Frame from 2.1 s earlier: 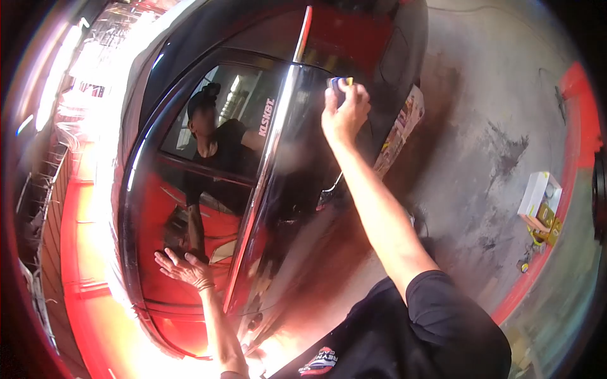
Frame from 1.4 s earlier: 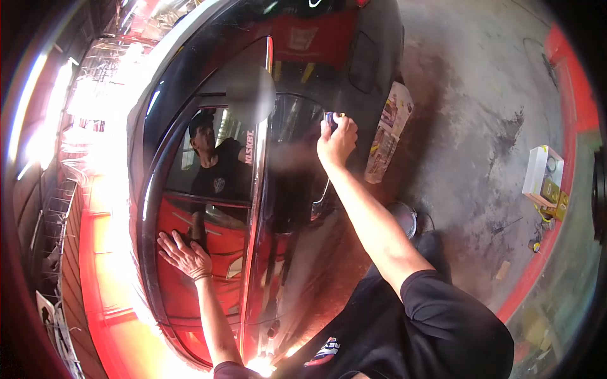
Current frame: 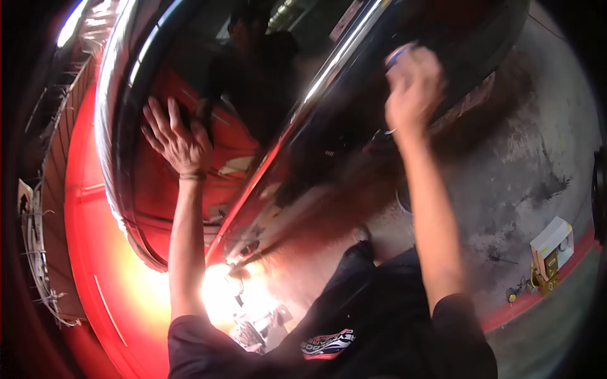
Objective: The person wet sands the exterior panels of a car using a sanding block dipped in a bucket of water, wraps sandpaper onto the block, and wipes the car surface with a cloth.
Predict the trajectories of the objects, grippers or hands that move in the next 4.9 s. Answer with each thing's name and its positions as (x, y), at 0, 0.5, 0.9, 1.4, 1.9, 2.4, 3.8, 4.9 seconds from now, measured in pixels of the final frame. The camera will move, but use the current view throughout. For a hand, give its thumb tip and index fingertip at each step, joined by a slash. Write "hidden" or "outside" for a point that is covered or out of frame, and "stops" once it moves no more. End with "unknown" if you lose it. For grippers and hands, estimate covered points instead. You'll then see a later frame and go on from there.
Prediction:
blue sanding block wrapped in grey sandpaper: (400, 57) (290, 193) (268, 216) (270, 214) (262, 204) (268, 191) (427, 244) (428, 217)
left hand: (195, 118)/(171, 96) (197, 148)/(184, 136) (181, 179)/(174, 171) (180, 179)/(174, 171) (179, 180)/(172, 172) (180, 179)/(173, 172) (428, 196)/(428, 192) (421, 199)/(424, 201)
right hand: (395, 68)/(404, 54) (288, 198)/(286, 196) (263, 217)/(263, 217) (267, 216)/(267, 216) (262, 208)/(259, 203) (265, 195)/(262, 191) (427, 246)/(429, 242) (434, 218)/(430, 214)

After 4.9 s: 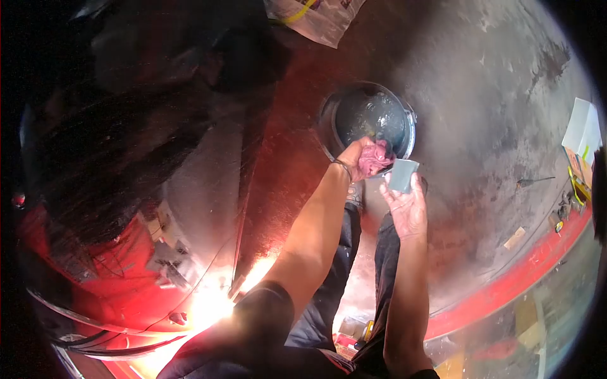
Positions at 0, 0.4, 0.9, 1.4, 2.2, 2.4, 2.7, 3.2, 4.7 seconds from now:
blue sanding block wrapped in grey sandpaper: (403, 175) (390, 166) (383, 196) hidden hidden hidden hidden hidden hidden
pink cloth: (376, 157) (363, 183) (160, 360) (65, 311) hidden hidden hidden hidden hidden
left hand: (376, 144)/(383, 143) (366, 165)/(372, 165) (135, 347)/(143, 349) (101, 327)/(84, 330) unknown
right hand: (416, 174)/(405, 166) (392, 155)/(388, 149) (391, 194)/(392, 168) (432, 305)/(438, 300) (389, 339)/(390, 334) (398, 328)/(398, 327) (401, 322)/(402, 316) (353, 330)/(355, 324) (299, 341)/(303, 338)

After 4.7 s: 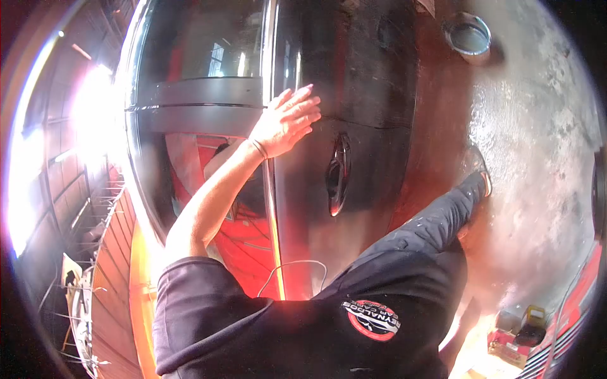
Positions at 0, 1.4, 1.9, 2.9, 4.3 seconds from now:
blue sanding block wrapped in grey sandpaper: hidden (282, 59) (286, 89) (277, 52) (279, 17)
left hand: (307, 128)/(319, 114) (193, 79)/(188, 65) stops
right hand: (472, 300)/(474, 299) (286, 68)/(275, 60) (291, 101)/(275, 94) (286, 61)/(271, 52) (284, 28)/(274, 18)

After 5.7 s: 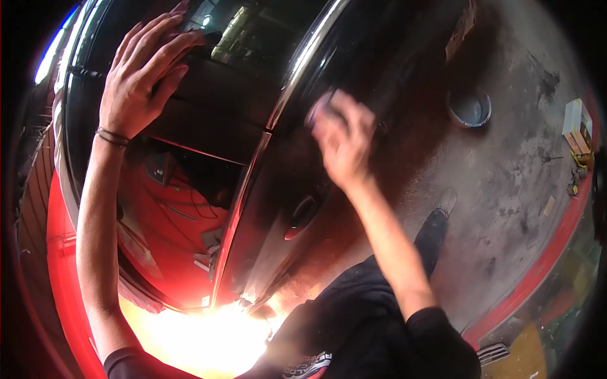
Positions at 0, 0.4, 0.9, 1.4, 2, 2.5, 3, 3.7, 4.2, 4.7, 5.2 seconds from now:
blue sanding block wrapped in grey sandpaper: (323, 110) (444, 205) (473, 225) (419, 174) (400, 206) (417, 213) (434, 199) (330, 89) (335, 71) (322, 96) (317, 64)
pink cloth: (175, 52) (221, 65) (295, 95) (369, 137) (363, 215) (389, 240) (407, 220) (287, 142) (257, 80) (287, 52) hidden
left hand: (173, 61)/(195, 31) (290, 26)/(321, 13) (305, 109)/(326, 101) (399, 177)/(382, 117) (375, 173)/(376, 202) (393, 229)/(422, 204) (427, 229)/(435, 192) (306, 147)/(304, 126) (268, 86)/(272, 65) (290, 60)/(292, 49) (186, 3)/outside
right hand: (320, 126)/(317, 113) (438, 210)/(445, 196) (468, 229)/(476, 217) (441, 173)/(414, 154) (400, 237)/(409, 189) (431, 253)/(432, 236) (433, 234)/(450, 204) (328, 105)/(334, 83) (322, 87)/(332, 68) (313, 107)/(306, 88) (316, 87)/(310, 69)

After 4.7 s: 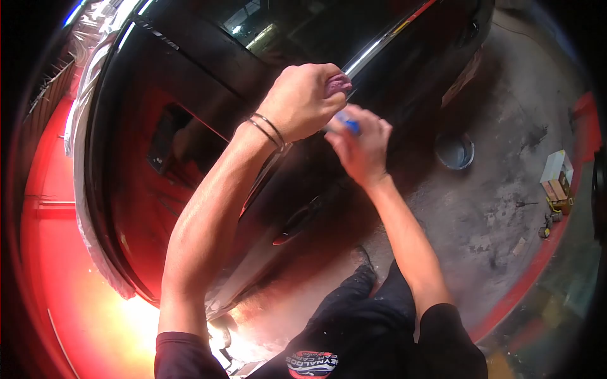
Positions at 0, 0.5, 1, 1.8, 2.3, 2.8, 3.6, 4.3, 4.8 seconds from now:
blue sanding block wrapped in grey sandpaper: (345, 124) (347, 98) (379, 65) (346, 97) (358, 81) (401, 41) (397, 55) (319, 133) (325, 130)
left hand: (340, 94)/(340, 84) (279, 16)/outside (216, 14)/outside (223, 9)/outside (223, 9)/outside (221, 12)/outside (219, 6)/outside (327, 70)/(316, 69) (216, 42)/(218, 32)
right hand: (335, 132)/(336, 116) (341, 116)/(341, 100) (363, 79)/(371, 67) (343, 112)/(347, 94) (355, 95)/(362, 81) (390, 51)/(399, 45) (395, 49)/(399, 37) (315, 141)/(318, 126) (312, 144)/(315, 131)

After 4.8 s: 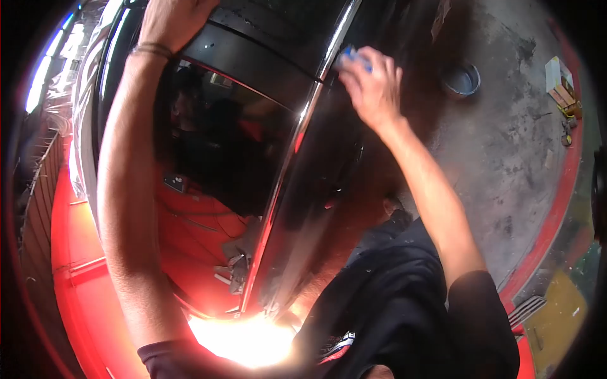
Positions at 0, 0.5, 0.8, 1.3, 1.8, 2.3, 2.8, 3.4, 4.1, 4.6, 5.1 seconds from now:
blue sanding block wrapped in grey sandpaper: (352, 60) (348, 63) (347, 61) (362, 58) (391, 7) outside outside outside outside outside (381, 10)
pink cloth: hidden hidden hidden (225, 1) outside outside outside stops
left hand: outside outside outside (215, 5)/outside outside unknown
right hand: (343, 77)/(343, 62) (341, 82)/(342, 66) (343, 80)/(345, 64) (358, 69)/(366, 55) (383, 24)/(388, 10) outside outside outside outside outside (381, 12)/outside

